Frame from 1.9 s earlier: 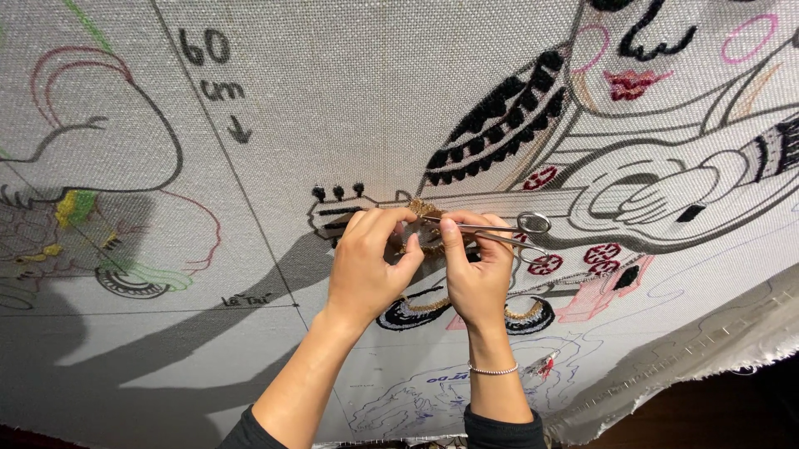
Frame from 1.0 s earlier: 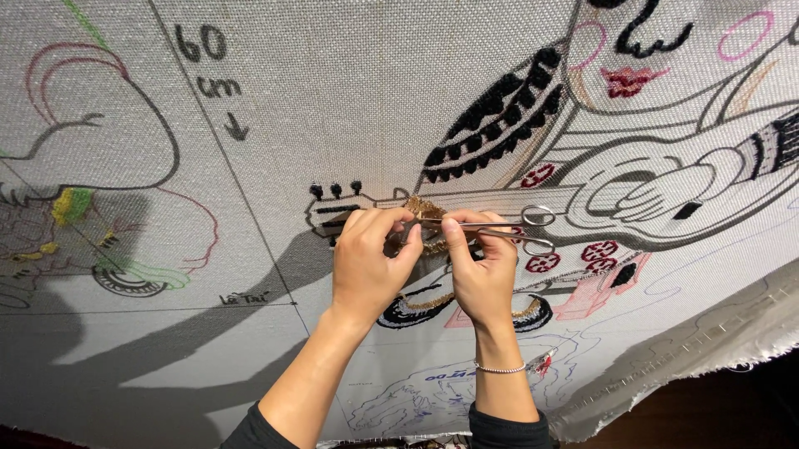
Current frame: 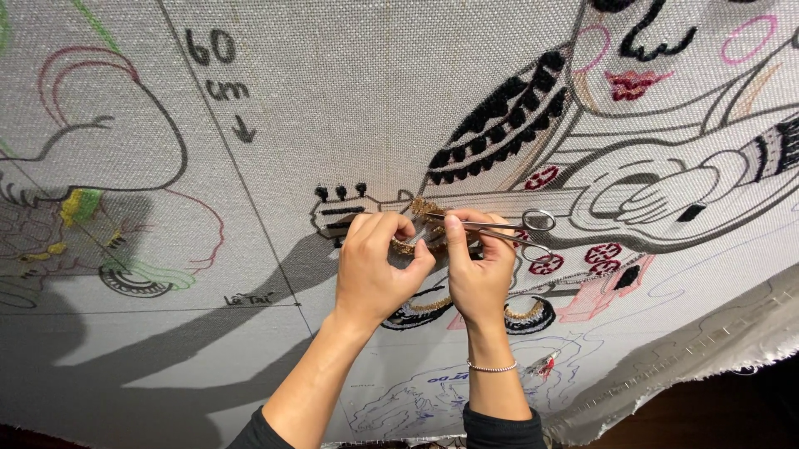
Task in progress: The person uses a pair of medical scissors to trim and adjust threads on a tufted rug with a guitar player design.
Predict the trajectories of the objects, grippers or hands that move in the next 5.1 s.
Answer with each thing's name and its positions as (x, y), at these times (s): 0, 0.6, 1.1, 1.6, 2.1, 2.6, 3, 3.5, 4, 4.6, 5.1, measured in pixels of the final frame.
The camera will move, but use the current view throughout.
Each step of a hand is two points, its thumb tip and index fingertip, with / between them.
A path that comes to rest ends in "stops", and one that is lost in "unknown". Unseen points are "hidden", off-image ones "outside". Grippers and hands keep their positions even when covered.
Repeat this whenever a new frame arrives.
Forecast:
silver medical scissors: (488, 227) (492, 229) (488, 228) (489, 227) (491, 226) (506, 227) (507, 226) (496, 228) (489, 225) (490, 228) (503, 231)
left hand: (422, 244)/(407, 237) (418, 236)/(410, 231) (420, 234)/(410, 228) (422, 229)/(413, 223) (424, 227)/(413, 219) (424, 221)/(417, 216) (426, 227)/(419, 226) (419, 252)/(408, 247) (420, 245)/(410, 241) (419, 234)/(409, 230) (423, 223)/(415, 217)
right hand: (449, 220)/(451, 217) (450, 221)/(450, 218) (448, 222)/(450, 218) (449, 220)/(451, 217) (450, 221)/(450, 218) (464, 222)/(462, 216) (467, 220)/(465, 215) (454, 220)/(454, 217) (447, 218)/(449, 215) (449, 220)/(449, 216) (461, 225)/(461, 219)

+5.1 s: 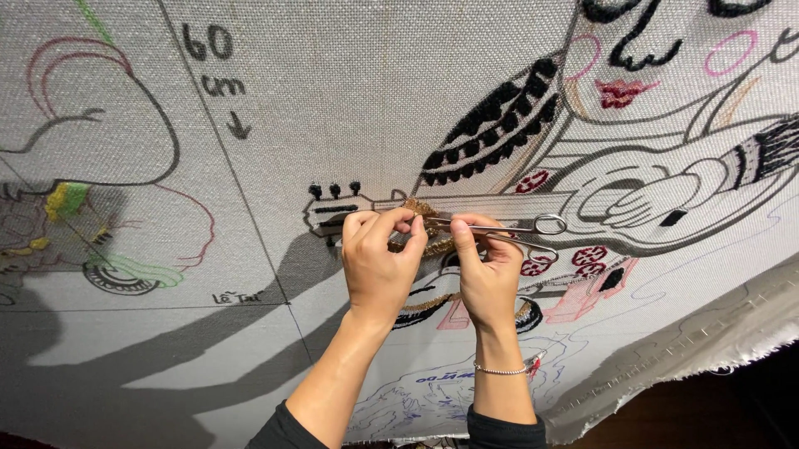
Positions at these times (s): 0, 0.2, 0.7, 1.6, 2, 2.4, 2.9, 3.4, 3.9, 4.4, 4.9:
silver medical scissors: (497, 232) (497, 232) (501, 230) (483, 232) (479, 232) (481, 231) (483, 232) (483, 232) (497, 235) (503, 233) (490, 239)
left hand: (420, 223)/(412, 218) (421, 222)/(414, 219) (414, 240)/(408, 239) (410, 238)/(403, 231) (411, 235)/(405, 225) (413, 236)/(407, 225) (413, 236)/(408, 225) (412, 235)/(405, 220) (418, 224)/(408, 220) (411, 241)/(404, 242) (410, 250)/(394, 258)

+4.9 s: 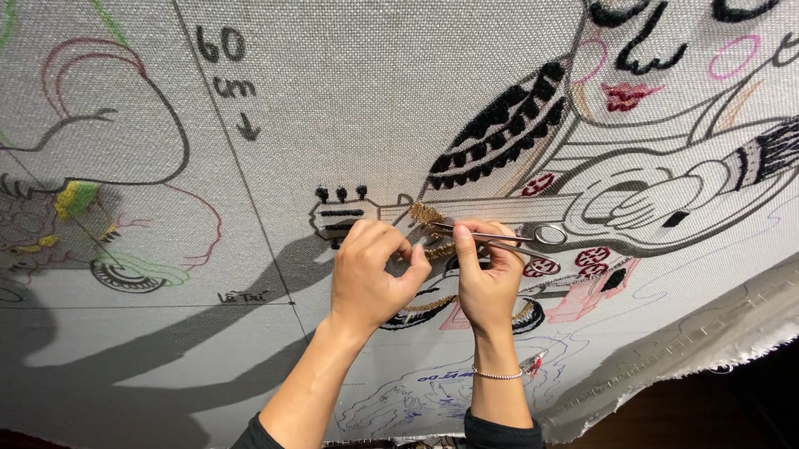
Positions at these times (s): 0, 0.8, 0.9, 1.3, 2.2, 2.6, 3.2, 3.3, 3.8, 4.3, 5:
silver medical scissors: (498, 239) (484, 246) (484, 244) (482, 242) (483, 237) (485, 235) (487, 234) (485, 234) (486, 232) (489, 231) (512, 232)
left hand: (419, 250)/(403, 257) (420, 230)/(423, 206) (420, 227)/(422, 206) (420, 227)/(421, 205) (418, 228)/(421, 207) (420, 229)/(423, 207) (419, 229)/(423, 208) (419, 229)/(423, 209) (418, 228)/(422, 207) (420, 228)/(424, 206) (426, 224)/(417, 226)
right hand: (459, 231)/(459, 228) (450, 234)/(454, 229) (450, 231)/(453, 225) (448, 228)/(450, 223) (448, 225)/(449, 221) (450, 225)/(452, 221) (453, 225)/(453, 221) (451, 225)/(451, 222) (451, 224)/(451, 220) (453, 223)/(452, 219) (475, 223)/(471, 218)

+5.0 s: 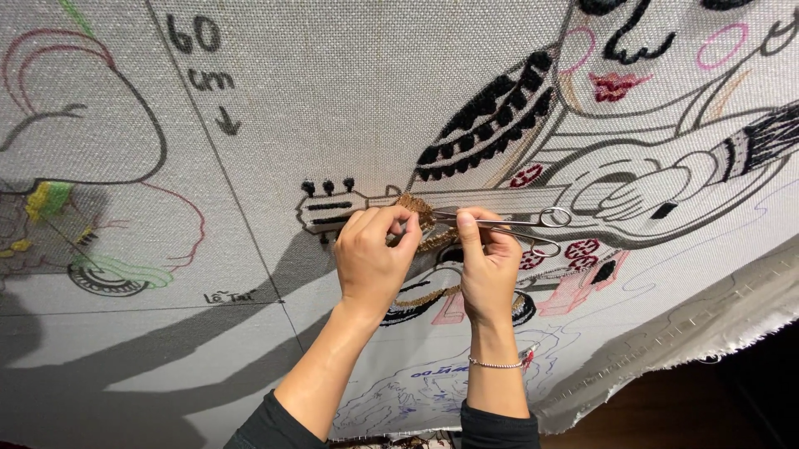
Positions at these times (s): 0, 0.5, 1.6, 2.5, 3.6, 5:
silver medical scissors: (502, 227) (483, 230) (478, 229) (481, 226) (502, 226) (478, 226)
left hand: (416, 220)/(407, 223) (413, 256)/(399, 253) (413, 236)/(400, 236) (411, 234)/(401, 228) (422, 223)/(408, 219) (411, 236)/(400, 229)
right hand: (465, 218)/(461, 214) (445, 222)/(445, 220) (441, 223)/(441, 219) (443, 221)/(441, 218) (465, 220)/(461, 216) (442, 221)/(441, 218)

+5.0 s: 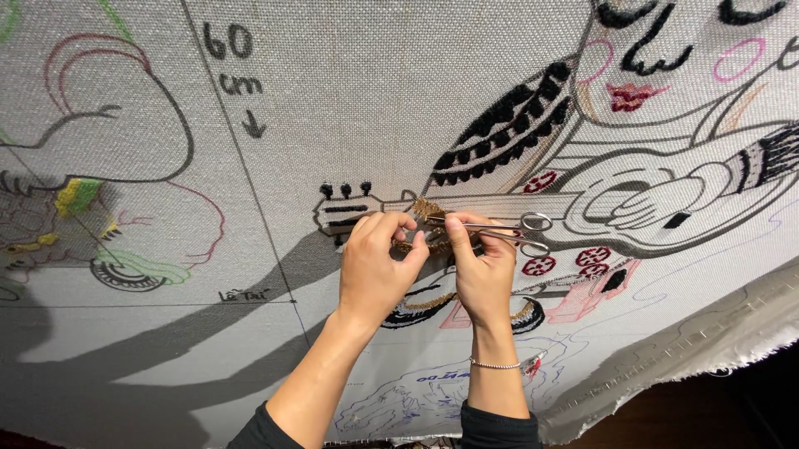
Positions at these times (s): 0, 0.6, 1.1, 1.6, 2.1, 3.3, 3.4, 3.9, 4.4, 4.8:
silver medical scissors: (487, 229) (480, 231) (508, 231) (491, 230) (485, 230) (494, 232) (506, 232) stops
left hand: (421, 237)/(410, 230) (421, 234)/(411, 225) (432, 226)/(418, 224) (420, 243)/(408, 241) (420, 239)/(409, 232) (422, 231)/(412, 221) (424, 228)/(413, 221) (424, 232)/(415, 235) (429, 232)/(416, 225) (427, 218)/(420, 221)
right hand: (452, 223)/(450, 221) (446, 226)/(447, 223) (474, 224)/(469, 219) (455, 222)/(454, 220) (449, 222)/(449, 220) (459, 224)/(457, 221) (469, 224)/(464, 220) stops

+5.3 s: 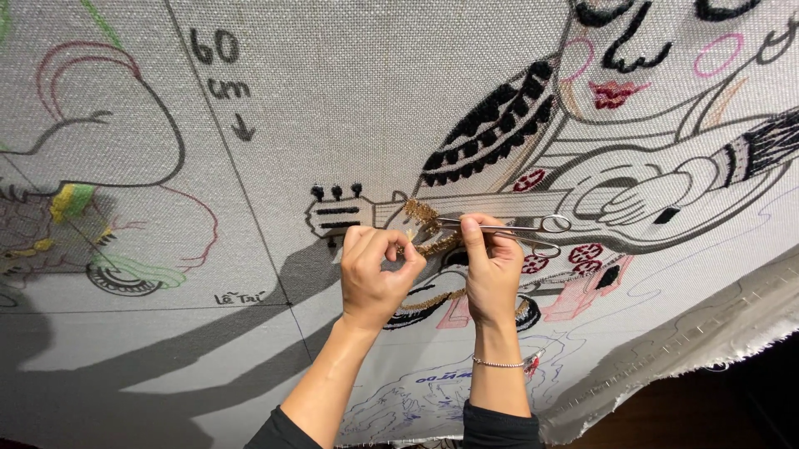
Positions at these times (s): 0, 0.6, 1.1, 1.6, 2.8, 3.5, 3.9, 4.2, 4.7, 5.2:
silver medical scissors: (502, 231) (493, 234) (479, 241) (479, 241) (473, 240) (498, 238) (508, 240) (509, 241) (501, 238) (476, 249)
left hand: (411, 249)/(404, 250) (411, 245)/(409, 241) (406, 242)/(416, 209) (405, 238)/(415, 207) (410, 237)/(417, 208) (418, 228)/(409, 226) (421, 224)/(416, 223) (422, 229)/(415, 233) (425, 251)/(413, 251) (416, 242)/(410, 232)
right hand: (469, 225)/(463, 220) (460, 227)/(457, 223) (443, 229)/(445, 225) (442, 228)/(443, 224) (438, 229)/(440, 223) (466, 228)/(462, 222) (477, 227)/(471, 222) (477, 229)/(473, 222) (468, 229)/(463, 223) (444, 234)/(443, 231)

